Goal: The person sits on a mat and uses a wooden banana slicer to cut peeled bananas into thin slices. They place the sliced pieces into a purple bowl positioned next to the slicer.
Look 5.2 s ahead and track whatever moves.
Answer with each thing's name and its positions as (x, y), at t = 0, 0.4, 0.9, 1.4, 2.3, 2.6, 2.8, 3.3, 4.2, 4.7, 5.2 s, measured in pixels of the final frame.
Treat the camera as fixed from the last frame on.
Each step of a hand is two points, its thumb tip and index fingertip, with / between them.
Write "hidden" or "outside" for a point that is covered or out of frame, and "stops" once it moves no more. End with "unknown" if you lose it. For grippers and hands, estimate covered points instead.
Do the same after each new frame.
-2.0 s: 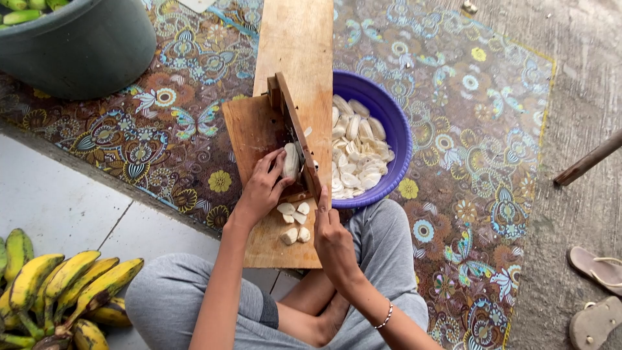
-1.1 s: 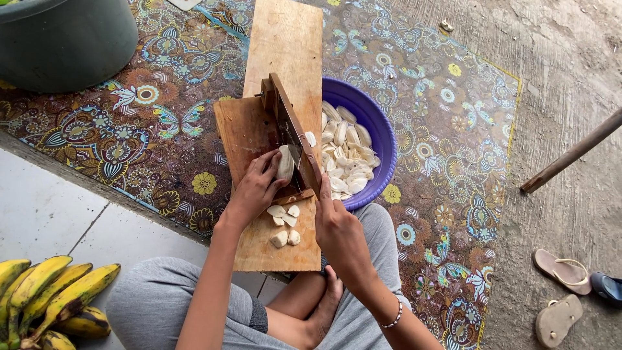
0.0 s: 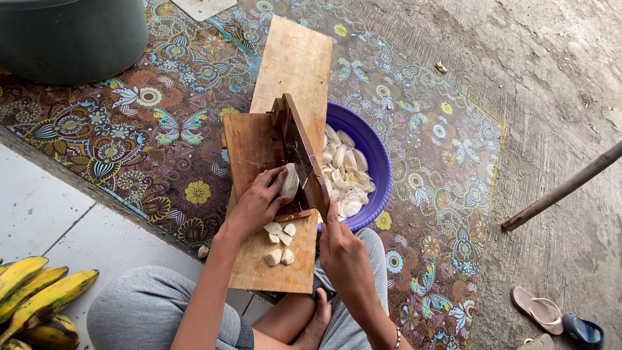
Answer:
right hand: (321, 229)/(332, 197) (313, 236)/(326, 208) (314, 236)/(325, 206) (320, 229)/(329, 197) (313, 234)/(326, 204) (324, 223)/(333, 189) (322, 226)/(331, 196) (312, 235)/(323, 210) (321, 225)/(328, 193) (320, 226)/(329, 195) (312, 236)/(323, 213)

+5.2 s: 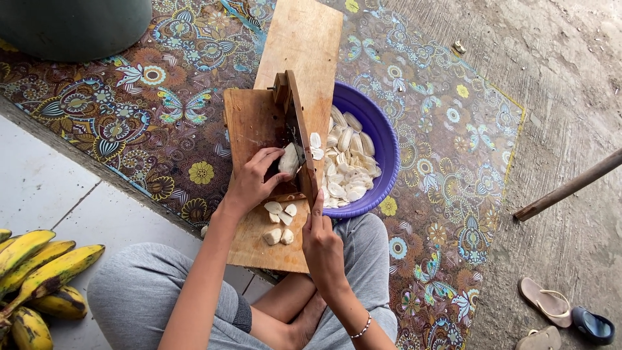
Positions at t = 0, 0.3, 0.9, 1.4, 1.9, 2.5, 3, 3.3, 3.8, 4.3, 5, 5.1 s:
right hand: (310, 219)/(321, 196) (318, 207)/(329, 175) (317, 210)/(325, 178) (313, 216)/(322, 188) (311, 219)/(320, 191) (322, 203)/(330, 171) (317, 211)/(325, 180) (314, 218)/(321, 188) (311, 216)/(325, 186) (316, 209)/(328, 176) (308, 219)/(322, 193) (312, 215)/(325, 186)

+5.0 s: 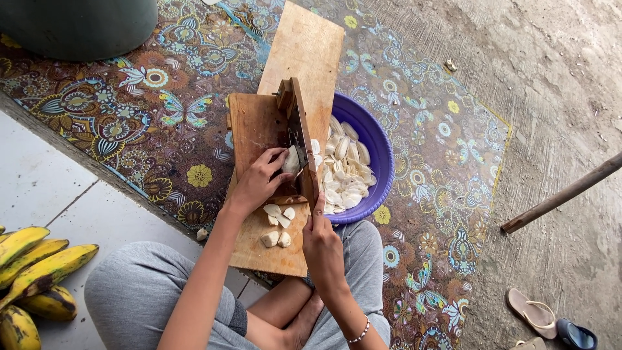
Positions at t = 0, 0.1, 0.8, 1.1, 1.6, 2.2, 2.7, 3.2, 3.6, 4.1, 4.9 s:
right hand: (308, 221)/(323, 196) (313, 217)/(326, 189) (312, 218)/(325, 191) (310, 220)/(324, 193) (323, 205)/(332, 173) (318, 211)/(329, 178) (310, 220)/(322, 195) (322, 203)/(333, 170) (318, 212)/(328, 180) (306, 224)/(317, 196) (313, 216)/(324, 184)

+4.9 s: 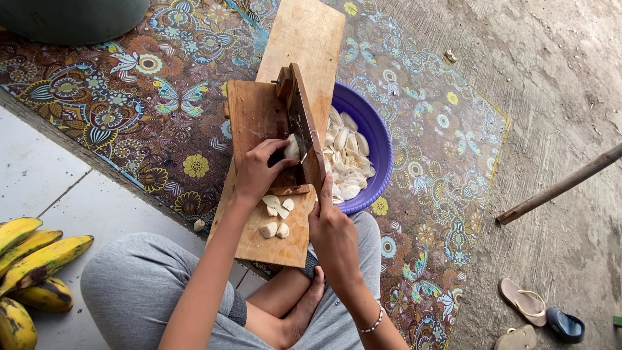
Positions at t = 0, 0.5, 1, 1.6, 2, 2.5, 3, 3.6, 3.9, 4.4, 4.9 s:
right hand: (316, 208)/(327, 176) (309, 214)/(319, 188) (321, 202)/(331, 166) (318, 204)/(329, 173) (313, 211)/(324, 184) (321, 201)/(331, 168) (323, 197)/(333, 162) (313, 212)/(325, 183) (310, 213)/(323, 186) (323, 199)/(332, 164) (314, 209)/(326, 181)

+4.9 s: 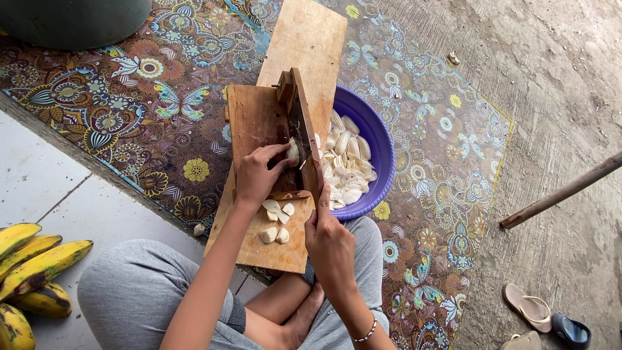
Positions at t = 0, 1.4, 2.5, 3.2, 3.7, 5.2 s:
right hand: (314, 216)/(326, 187) (313, 216)/(324, 187) (322, 207)/(333, 169) (313, 217)/(326, 188) (311, 220)/(323, 191) (321, 206)/(334, 169)

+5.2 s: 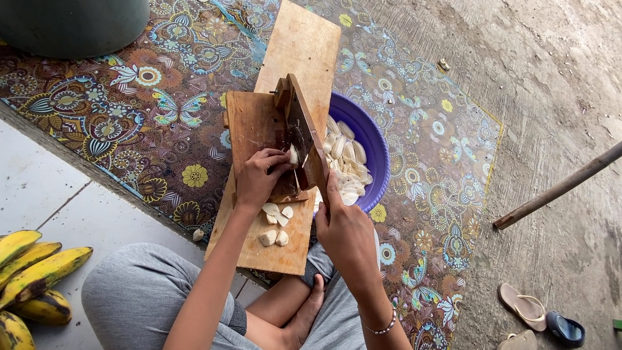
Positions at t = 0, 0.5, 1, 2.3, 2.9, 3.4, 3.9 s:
right hand: (321, 207)/(332, 171) (315, 216)/(326, 185) (318, 216)/(328, 184) (320, 210)/(331, 174) (314, 220)/(325, 189) (308, 223)/(320, 194) (317, 210)/(329, 174)

